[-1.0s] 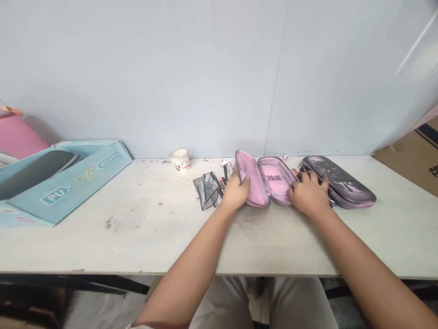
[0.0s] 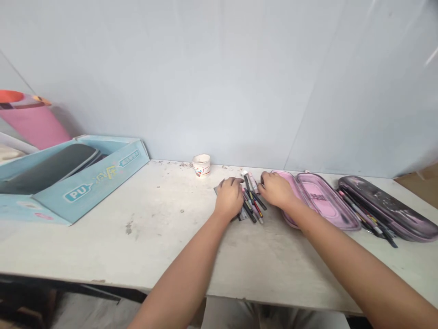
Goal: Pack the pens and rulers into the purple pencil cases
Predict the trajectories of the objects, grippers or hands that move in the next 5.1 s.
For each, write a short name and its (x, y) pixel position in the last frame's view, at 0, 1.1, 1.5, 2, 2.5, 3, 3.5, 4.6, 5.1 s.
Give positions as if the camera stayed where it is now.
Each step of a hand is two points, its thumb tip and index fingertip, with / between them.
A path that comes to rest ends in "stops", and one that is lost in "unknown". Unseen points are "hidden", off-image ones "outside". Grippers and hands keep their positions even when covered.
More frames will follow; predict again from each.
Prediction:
pale pink highlighter: (253, 182) (269, 198) (259, 190) (263, 205) (257, 196) (233, 193) hidden (250, 195) (252, 189)
long black pencil: hidden hidden hidden hidden hidden (252, 189) (269, 189) (265, 196) (263, 195)
left hand: (240, 187)/(244, 183) (262, 204)/(271, 195) (254, 185)/(251, 175) (270, 192)/(268, 197) (257, 180)/(263, 189) (223, 177)/(230, 179) unknown
right hand: (262, 184)/(265, 182) (265, 199)/(267, 198) (259, 207)/(258, 199) (269, 189)/(262, 182) (280, 182)/(274, 176) (269, 201)/(271, 198) (277, 191)/(278, 190) (271, 199)/(273, 197) (271, 201)/(268, 197)

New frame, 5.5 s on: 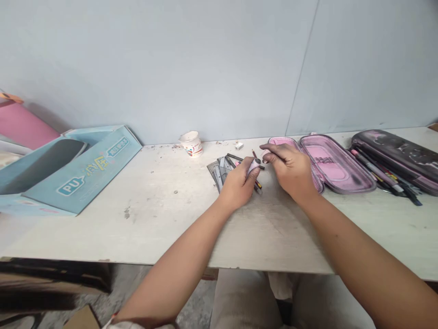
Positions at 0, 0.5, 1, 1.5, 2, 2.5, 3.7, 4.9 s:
pale pink highlighter: (253, 168) (253, 168) (234, 167) (214, 166) (218, 169) (219, 169) (352, 136) (347, 164)
long black pencil: (260, 165) (260, 167) (254, 162) (245, 161) stops
left hand: (259, 170)/(261, 166) (258, 170)/(260, 167) (240, 153)/(244, 164) (199, 147)/(216, 153) (202, 148)/(219, 155) (202, 149)/(219, 155) (370, 159)/(370, 153) (230, 165)/(231, 163)
right hand: (268, 154)/(260, 150) (262, 160)/(260, 161) (265, 158)/(244, 157) (249, 167)/(231, 177) (250, 166)/(234, 180) (249, 166)/(232, 180) (354, 162)/(356, 155) (264, 193)/(265, 187)

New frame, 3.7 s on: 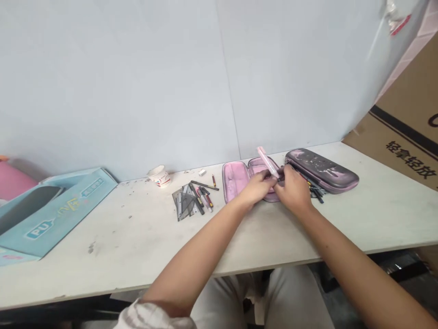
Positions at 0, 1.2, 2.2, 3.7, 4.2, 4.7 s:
pale pink highlighter: (268, 162) (280, 181) stops
thick black marker: (198, 205) (198, 205) (245, 181) (278, 187) stops
lilac pen with pink end: (206, 201) (206, 201) (206, 201) hidden (203, 188) (219, 186)
left hand: (277, 178)/(281, 173) (190, 194)/(193, 192) (243, 177)/(244, 175) (195, 194)/(199, 191) (200, 189)/(199, 178) (213, 194)/(220, 193)
right hand: (275, 180)/(277, 174) (212, 215)/(214, 209) (248, 190)/(251, 187) (200, 211)/(205, 204) (201, 204)/(206, 199) (212, 186)/(213, 179)

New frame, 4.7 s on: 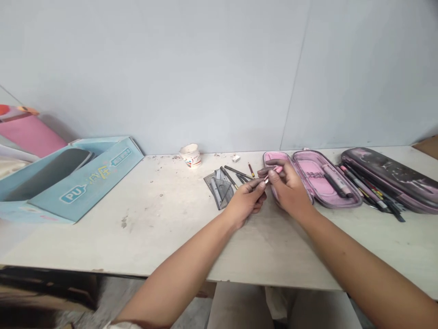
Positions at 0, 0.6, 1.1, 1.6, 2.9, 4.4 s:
lilac pen with pink end: (272, 175) (249, 175) (260, 172) (260, 173) (256, 196) hidden
left hand: (269, 184)/(273, 184) (237, 166)/(237, 168) (247, 172)/(243, 174) (248, 172)/(243, 174) (230, 167)/(225, 172) (257, 189)/(261, 180)
right hand: (270, 174)/(267, 165) (265, 179)/(263, 193) (270, 175)/(269, 173) (271, 174)/(271, 172) (247, 182)/(251, 180) (260, 184)/(261, 167)

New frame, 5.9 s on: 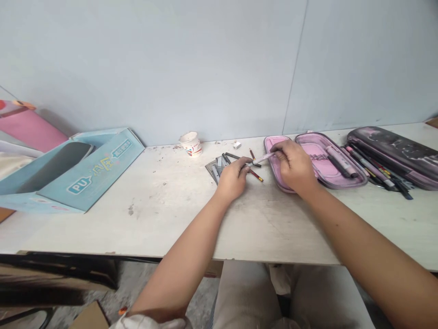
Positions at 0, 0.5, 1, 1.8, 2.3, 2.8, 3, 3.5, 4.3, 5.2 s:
lilac pen with pink end: (262, 159) (260, 159) (259, 158) (260, 159) (259, 155) (285, 150) (288, 145) (268, 159) (341, 129) hidden
left hand: (247, 168)/(252, 163) (246, 166)/(249, 162) (246, 166)/(249, 162) (247, 167)/(251, 163) (250, 161)/(247, 152) (256, 165)/(252, 172) (262, 173)/(257, 177) (266, 169)/(267, 181) (335, 159)/(331, 154) (228, 161)/(230, 157)
right hand: (279, 153)/(270, 152) (271, 154)/(271, 155) (272, 153)/(270, 156) (271, 155)/(269, 157) (273, 148)/(276, 164) (283, 145)/(291, 140) (289, 137)/(296, 135) (270, 152)/(263, 152) (335, 137)/(333, 142) (291, 155)/(291, 155)

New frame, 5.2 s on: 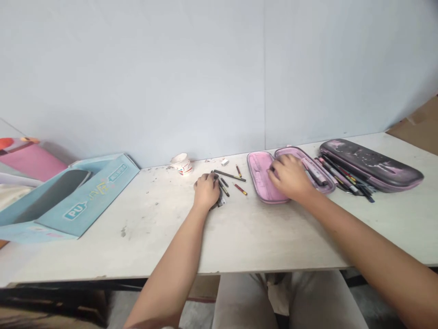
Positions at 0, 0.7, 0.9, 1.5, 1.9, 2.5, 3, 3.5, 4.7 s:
slim black pen: (224, 182) (226, 175) (243, 173) (300, 174) (300, 179) stops
short red pencil with yellow end: (241, 189) (241, 189) (241, 189) (241, 189) (241, 189) (235, 186) (246, 178) (256, 166) hidden
small white eraser: (224, 162) (224, 162) (224, 162) (224, 162) (224, 162) (224, 162) (224, 162) hidden (250, 184)
left hand: (217, 179)/(219, 175) (226, 174)/(228, 179) (245, 174)/(246, 178) (309, 184)/(304, 186) (290, 185)/(290, 186) (222, 179)/(224, 175) (222, 171)/(227, 173) (228, 161)/(223, 160) (250, 190)/(255, 184)
right hand: (269, 171)/(272, 171) (227, 180)/(230, 176) (247, 180)/(247, 175) (308, 172)/(315, 172) (307, 174)/(312, 175) (237, 188)/(240, 183) (254, 180)/(249, 178) (268, 171)/(261, 168) (255, 182)/(260, 196)

